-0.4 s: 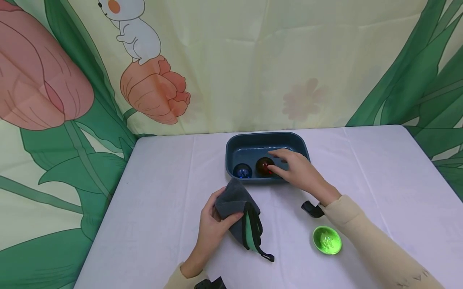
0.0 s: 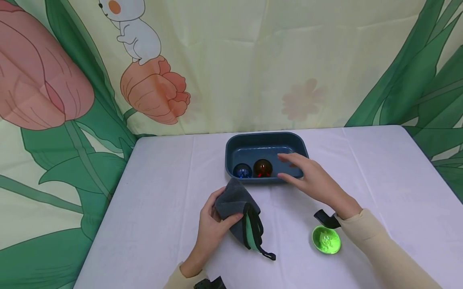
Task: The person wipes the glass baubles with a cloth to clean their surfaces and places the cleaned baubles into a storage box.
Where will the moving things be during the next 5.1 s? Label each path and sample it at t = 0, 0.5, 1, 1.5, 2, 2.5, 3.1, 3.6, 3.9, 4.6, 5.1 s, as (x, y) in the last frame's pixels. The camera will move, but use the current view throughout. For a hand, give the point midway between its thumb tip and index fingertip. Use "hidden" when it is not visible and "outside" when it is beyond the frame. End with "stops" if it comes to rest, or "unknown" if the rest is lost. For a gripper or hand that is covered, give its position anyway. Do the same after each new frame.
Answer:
green glass bauble: (326, 240) (326, 240) (326, 240) (326, 240) (326, 240) (326, 241) (323, 237) (315, 221) (305, 210) (281, 198) (270, 198)
gray and green cloth: (241, 212) (242, 212) (241, 213) (242, 214) (240, 214) (240, 216) (239, 216) (240, 214) (243, 215) (255, 215) (259, 217)
left hand: (237, 201) (239, 202) (238, 202) (239, 203) (237, 204) (236, 204) (235, 205) (237, 204) (241, 203) (254, 201) (259, 200)
right hand: (281, 167) (293, 183) (299, 197) (308, 216) (315, 234) (321, 244) (316, 241) (310, 226) (302, 215) (280, 209) (271, 209)

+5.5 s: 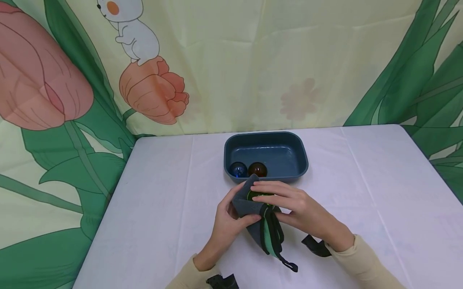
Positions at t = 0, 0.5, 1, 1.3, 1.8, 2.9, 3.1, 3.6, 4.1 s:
green glass bauble: (261, 197) (258, 195) (257, 195) (256, 195) (253, 195) stops

